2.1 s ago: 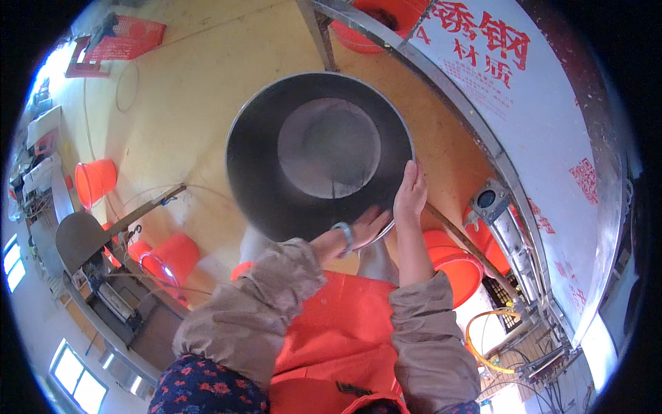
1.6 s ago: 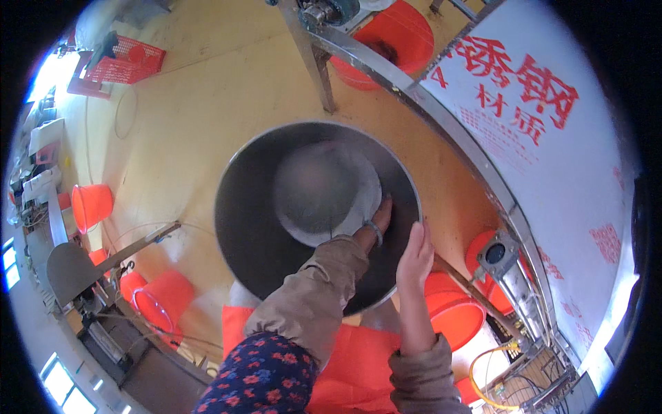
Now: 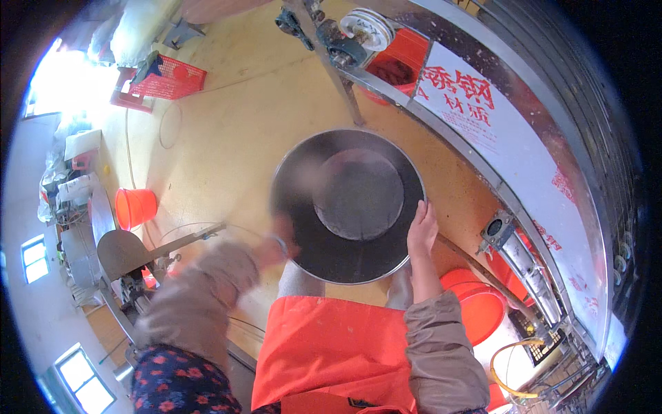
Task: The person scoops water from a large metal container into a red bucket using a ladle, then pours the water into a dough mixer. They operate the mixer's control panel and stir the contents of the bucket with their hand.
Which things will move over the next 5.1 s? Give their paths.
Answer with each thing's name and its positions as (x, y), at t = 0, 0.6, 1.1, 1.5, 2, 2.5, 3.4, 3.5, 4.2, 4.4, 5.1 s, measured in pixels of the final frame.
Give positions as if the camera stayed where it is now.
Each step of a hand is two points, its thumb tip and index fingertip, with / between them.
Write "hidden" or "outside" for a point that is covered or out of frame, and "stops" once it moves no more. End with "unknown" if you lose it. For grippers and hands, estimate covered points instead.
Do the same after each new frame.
red plastic basin: (472, 307) (472, 307) (472, 307) (472, 307) (472, 307) (472, 307) (472, 307) (472, 307) (472, 307) (472, 307) (473, 339)
metal nozzle pipe with yellow hose: hidden hidden hidden (568, 374) (568, 374) (568, 374) (557, 374) (556, 374) (491, 380) (493, 380) (503, 384)
left hand: (306, 232)/(305, 222) (335, 167)/(342, 166) (404, 201)/(403, 197) (319, 212)/(318, 209) (341, 229)/(337, 211) (491, 352)/(498, 322) (507, 396)/(513, 385) (497, 398)/(503, 388) (489, 408)/(489, 399) (471, 389)/(473, 381) (463, 347)/(464, 341)
right hand: (421, 204)/(421, 206) (425, 205)/(424, 199) (420, 205)/(422, 196) (451, 348)/(452, 334) outside (543, 406)/(543, 401) (587, 363)/(590, 358) (587, 363)/(590, 358) outside/(493, 401) (493, 407)/(500, 388) (508, 401)/(513, 389)

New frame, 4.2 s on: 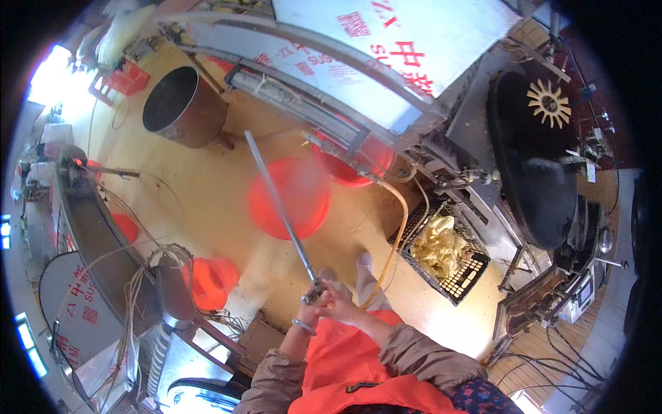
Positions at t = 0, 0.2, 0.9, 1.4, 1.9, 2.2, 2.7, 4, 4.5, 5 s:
red plastic basin: (289, 198) (289, 198) (306, 230) (346, 305) (372, 335) (386, 339) stops
metal nozzle pipe with yellow hose: (284, 219) (312, 246) (355, 275) (374, 337) (413, 345) (427, 346) (432, 344) (401, 329) (414, 333) (428, 337)
left hand: (325, 296)/(324, 284) (303, 280)/(310, 274) (315, 260)/(316, 255) (355, 327)/(356, 325) (392, 343)/(390, 341) (419, 340)/(419, 337) (440, 334)/(444, 328) (403, 324)/(401, 320) (420, 327)/(418, 324) (433, 325)/(435, 324)
right hand: (318, 308)/(323, 279) (332, 297)/(343, 275) (382, 311)/(383, 290) (416, 341)/(404, 337) (449, 338)/(439, 337) (461, 333)/(453, 333) (456, 338)/(453, 336) (586, 287)/(591, 282) (585, 283)/(590, 274) (590, 274)/(593, 268)

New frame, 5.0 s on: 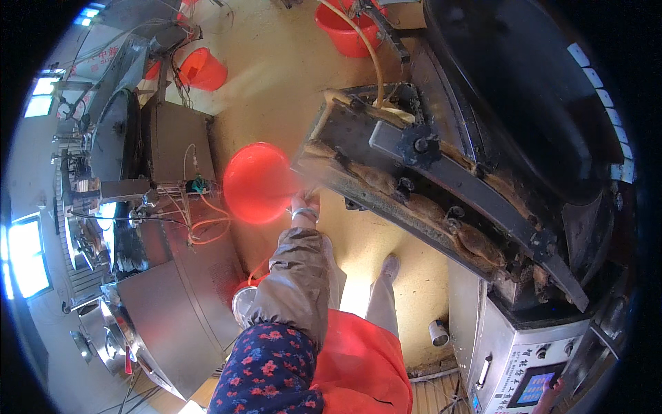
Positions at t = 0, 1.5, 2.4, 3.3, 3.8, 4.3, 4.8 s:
metal nozzle pipe with yellow hose: (283, 195) (278, 182) (278, 183) hidden hidden (279, 182) (278, 182)
left hand: (301, 189)/(304, 187) (277, 181)/(282, 178) (276, 186)/(281, 185) (301, 190)/(303, 188) (294, 198)/(296, 195) (273, 184)/(278, 180) (271, 185)/(276, 181)

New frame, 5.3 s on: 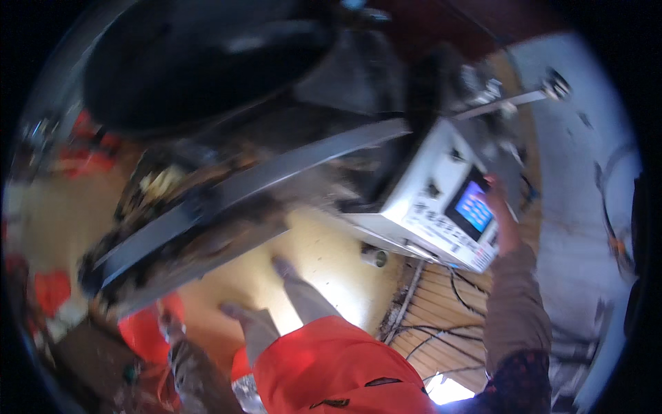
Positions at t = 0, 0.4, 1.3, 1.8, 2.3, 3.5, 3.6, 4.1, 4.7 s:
right hand: (475, 195)/(485, 176) (488, 184)/(495, 170) (490, 189)/(490, 173) (478, 195)/(485, 176) (478, 196)/(485, 178) (490, 184)/(495, 169) (489, 184)/(494, 169) (488, 185)/(492, 169) (475, 191)/(482, 177)

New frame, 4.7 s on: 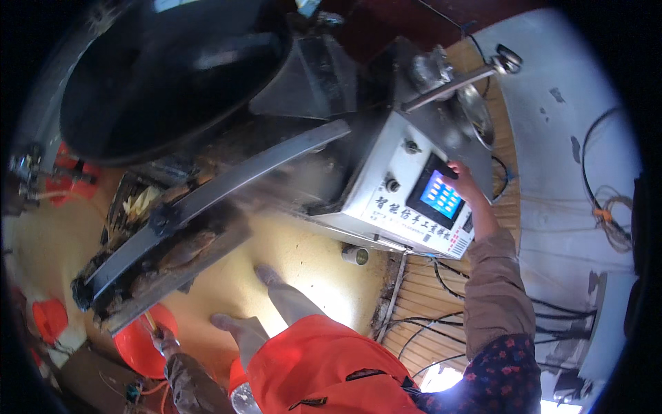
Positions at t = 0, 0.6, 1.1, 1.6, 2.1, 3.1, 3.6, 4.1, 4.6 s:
metal nozzle pipe with yellow hose: (151, 325) (151, 325) (154, 327) (157, 330) (160, 334) (151, 326) (149, 325) (156, 331) (164, 337)
right hand: (442, 179)/(449, 164) (442, 182)/(449, 165) (443, 182)/(450, 165) (456, 170)/(460, 155) (454, 170)/(459, 156) (442, 180)/(447, 164) (440, 181)/(447, 163) (444, 179)/(451, 163) (449, 174)/(454, 158)

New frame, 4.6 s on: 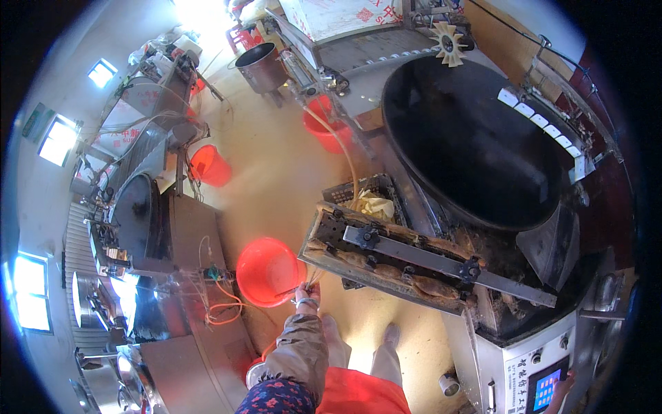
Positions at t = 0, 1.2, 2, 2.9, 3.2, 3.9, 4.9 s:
metal nozzle pipe with yellow hose: (292, 290) (296, 289) (291, 271) (294, 285) (295, 290) hidden (290, 271)
left hand: (301, 282)/(303, 282) (303, 279)/(307, 279) (285, 274)/(289, 272) (303, 281)/(303, 281) (300, 279)/(303, 280) (303, 279)/(306, 275) (284, 274)/(286, 274)

